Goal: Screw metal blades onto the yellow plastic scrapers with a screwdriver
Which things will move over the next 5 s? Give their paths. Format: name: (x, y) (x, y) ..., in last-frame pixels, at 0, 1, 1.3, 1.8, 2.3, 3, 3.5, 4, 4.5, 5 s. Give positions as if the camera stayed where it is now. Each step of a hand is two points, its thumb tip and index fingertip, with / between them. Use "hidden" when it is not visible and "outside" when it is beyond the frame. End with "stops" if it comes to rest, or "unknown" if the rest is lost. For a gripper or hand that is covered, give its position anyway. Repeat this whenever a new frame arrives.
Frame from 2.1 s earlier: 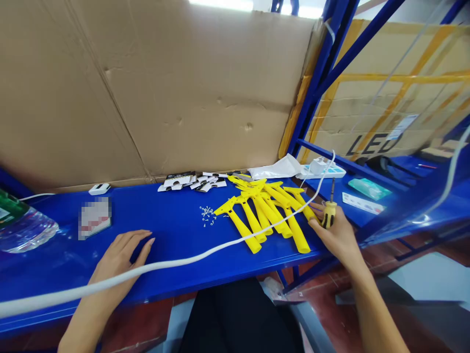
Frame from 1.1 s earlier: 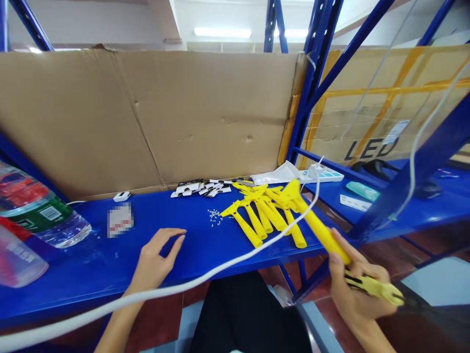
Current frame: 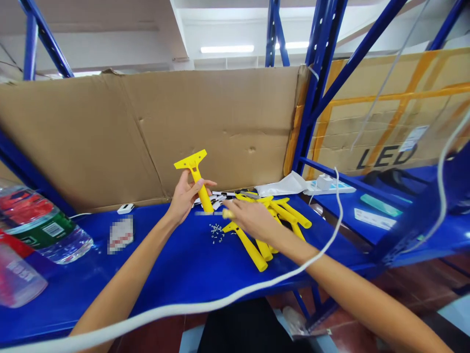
yellow and black screwdriver: (226, 214) (245, 198) (251, 193) (247, 188) (242, 188) (251, 178) (253, 175) (236, 194) (236, 193) (233, 200)
yellow plastic scraper: (199, 183) (195, 225) (194, 226) (194, 227) (194, 227) (194, 227) (193, 229) (194, 232) (194, 233) (195, 241)
metal scraper blade: hidden hidden hidden hidden hidden (245, 183) (241, 186) (230, 213) (227, 207) (223, 206)
small yellow clamp plate: hidden hidden hidden hidden hidden (243, 191) (231, 187) (216, 210) (216, 217) (200, 226)
left hand: (207, 180)/(201, 168) (204, 205)/(203, 210) (203, 206)/(204, 212) (204, 206)/(204, 214) (204, 207)/(205, 213) (205, 207)/(205, 213) (205, 206)/(203, 216) (211, 211)/(208, 217) (212, 212)/(215, 214) (212, 224)/(217, 226)
right hand: (232, 212)/(223, 205) (243, 205)/(243, 206) (250, 201)/(252, 201) (245, 198)/(248, 196) (241, 199)/(243, 193) (248, 187)/(249, 185) (238, 182)/(250, 183) (223, 212)/(235, 203) (224, 205)/(226, 198) (223, 213)/(225, 210)

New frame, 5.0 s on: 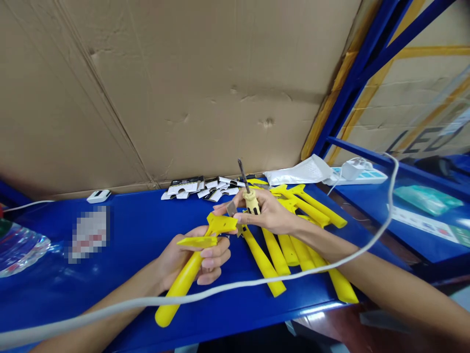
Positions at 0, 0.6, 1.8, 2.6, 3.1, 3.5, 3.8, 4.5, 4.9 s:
yellow and black screwdriver: (250, 198) (249, 197) (246, 189) (246, 194) (242, 201) (239, 204) (239, 203) (241, 204) (238, 211)
yellow plastic scraper: (190, 269) (200, 259) (195, 253) (199, 257) (203, 256) (202, 260) (208, 261) stops
metal scraper blade: (233, 208) (230, 201) (245, 208) (240, 207) (232, 212) (236, 217) (237, 219) (239, 219) (245, 229)
small yellow clamp plate: (198, 241) (220, 223) (218, 212) (219, 215) (213, 213) (212, 216) (213, 224) (215, 223) (218, 225)
left hand: (217, 239)/(225, 238) (225, 236)/(231, 221) (215, 213)/(225, 220) (226, 225)/(222, 238) (216, 216)/(228, 243) (219, 219)/(226, 250) (211, 215)/(213, 205) (230, 226)/(228, 221) (232, 229)/(231, 224)
right hand: (234, 221)/(235, 212) (226, 211)/(234, 204) (232, 198)/(237, 200) (229, 202)/(237, 204) (225, 210)/(235, 214) (223, 214)/(240, 216) (224, 218)/(235, 216) (226, 208)/(240, 208) (228, 217)/(224, 216)

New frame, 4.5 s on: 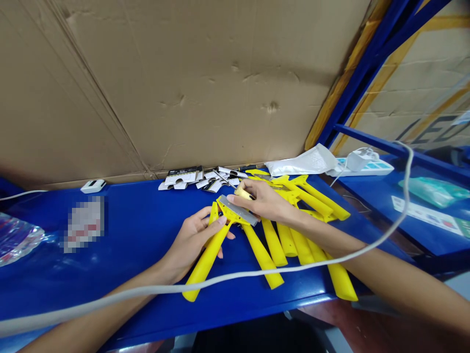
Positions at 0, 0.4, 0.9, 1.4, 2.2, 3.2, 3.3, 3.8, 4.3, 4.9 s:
yellow and black screwdriver: (242, 194) (238, 201) (218, 210) (212, 197) (270, 169) (241, 203) (240, 204) (240, 205) (244, 203) (242, 200)
yellow plastic scraper: (209, 252) (209, 254) (206, 257) (203, 256) (202, 248) (202, 264) (202, 264) (202, 262) (201, 261) (203, 265)
metal scraper blade: (239, 210) (245, 220) (248, 222) (243, 218) (236, 211) (251, 236) (251, 231) (247, 225) (255, 226) (252, 231)
small yellow clamp plate: (214, 214) (217, 216) (213, 221) (205, 217) (243, 187) (238, 224) (239, 224) (237, 223) (236, 223) (238, 228)
left hand: (230, 217)/(227, 212) (231, 221)/(230, 215) (231, 223)/(228, 218) (230, 222)/(227, 218) (229, 218)/(227, 211) (238, 224)/(234, 222) (236, 224)/(233, 223) (235, 223)/(232, 222) (234, 221)/(231, 219) (237, 227)/(231, 227)
right hand: (225, 199)/(240, 199) (227, 208)/(223, 206) (223, 216)/(220, 219) (216, 201)/(219, 204) (249, 186)/(250, 177) (229, 221)/(243, 213) (229, 220)/(237, 214) (227, 223)/(230, 211) (233, 218)/(230, 209) (228, 218)/(233, 208)

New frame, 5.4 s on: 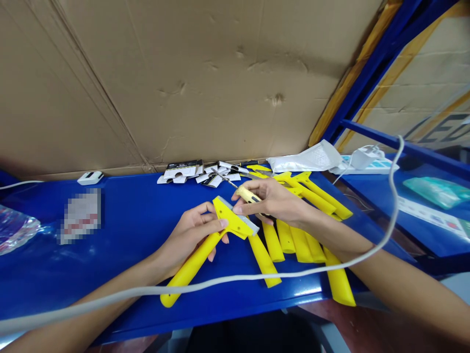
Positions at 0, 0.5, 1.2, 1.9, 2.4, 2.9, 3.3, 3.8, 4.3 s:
yellow and black screwdriver: (245, 194) (243, 196) (244, 194) (251, 183) (243, 215) (241, 213) (252, 191) (245, 186) (243, 187)
yellow plastic scraper: (198, 257) (200, 257) (199, 253) (193, 237) (177, 213) (181, 218) (181, 220) (184, 221) (184, 223)
metal scraper blade: (242, 217) (232, 209) (232, 207) (216, 186) (185, 164) (195, 173) (196, 176) (200, 180) (203, 181)
small yellow clamp plate: (232, 219) (231, 216) (229, 213) (212, 194) (182, 172) (193, 180) (194, 182) (198, 185) (201, 187)
yellow plastic scraper: (260, 252) (260, 252) (260, 252) (260, 252) (260, 252) (260, 252) (260, 252) (260, 252) (252, 237)
left hand: (230, 219)/(225, 213) (229, 215)/(227, 214) (227, 212)/(222, 213) (209, 196)/(205, 192) (183, 176)/(178, 173) (193, 182)/(188, 180) (194, 183)/(191, 181) (197, 185)/(195, 185) (199, 187)/(197, 186)
right hand: (231, 211)/(235, 204) (229, 212)/(232, 204) (229, 212)/(233, 202) (234, 189)/(247, 195) (235, 232)/(237, 221) (243, 225)/(244, 223) (247, 199)/(242, 198) (245, 200)/(243, 198) (246, 204)/(241, 200)

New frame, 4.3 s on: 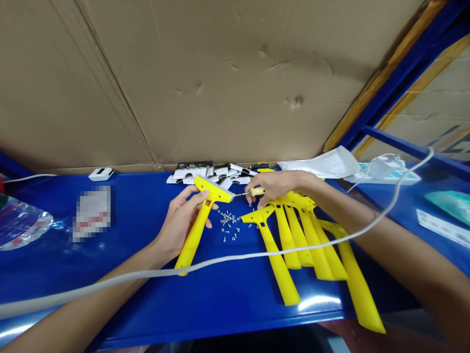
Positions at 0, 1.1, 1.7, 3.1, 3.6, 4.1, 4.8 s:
yellow and black screwdriver: (255, 192) (314, 164) (275, 183) (248, 195) (248, 196) (250, 198) (238, 204)
yellow plastic scraper: (196, 228) (195, 230) (195, 231) (202, 243) (201, 246) (207, 246) (200, 259)
metal scraper blade: (217, 185) (217, 185) (217, 184) (223, 193) (227, 194) (230, 200) (223, 203)
small yellow clamp plate: (214, 191) (213, 192) (213, 190) (221, 200) (225, 203) (228, 207) (221, 213)
yellow plastic scraper: (273, 252) (296, 215) (326, 237) stops
left hand: (212, 191)/(209, 190) (214, 193)/(210, 191) (213, 191)/(210, 189) (224, 205)/(221, 202) (226, 205)/(223, 202) (231, 207)/(227, 209) (226, 213)/(225, 212)
right hand: (258, 211)/(252, 205) (306, 183)/(309, 182) (269, 201)/(266, 195) (230, 211)/(233, 208) (233, 223)/(243, 207) (237, 216)/(241, 215) (227, 224)/(243, 222)

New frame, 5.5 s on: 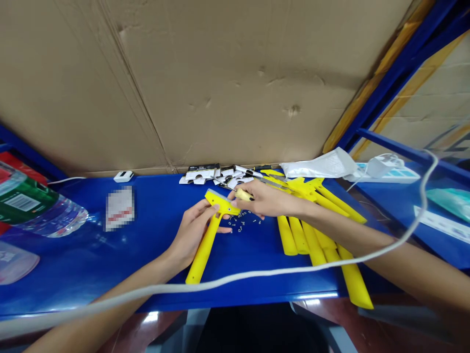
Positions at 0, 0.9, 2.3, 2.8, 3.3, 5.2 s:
yellow and black screwdriver: (242, 194) (261, 199) (260, 208) (285, 180) (290, 188) hidden
yellow plastic scraper: (206, 241) (227, 235) (250, 264) (257, 220) (272, 236) (271, 245)
metal scraper blade: (222, 197) (239, 191) (238, 216) (260, 182) (264, 193) (262, 201)
small yellow clamp plate: (222, 204) (238, 197) (241, 224) (259, 188) (266, 199) (263, 208)
left hand: (223, 204)/(225, 205) (242, 201)/(241, 199) unknown
right hand: (231, 206)/(232, 206) (249, 204)/(249, 205) (251, 227)/(248, 220) (270, 196)/(268, 189) (279, 203)/(276, 200) unknown

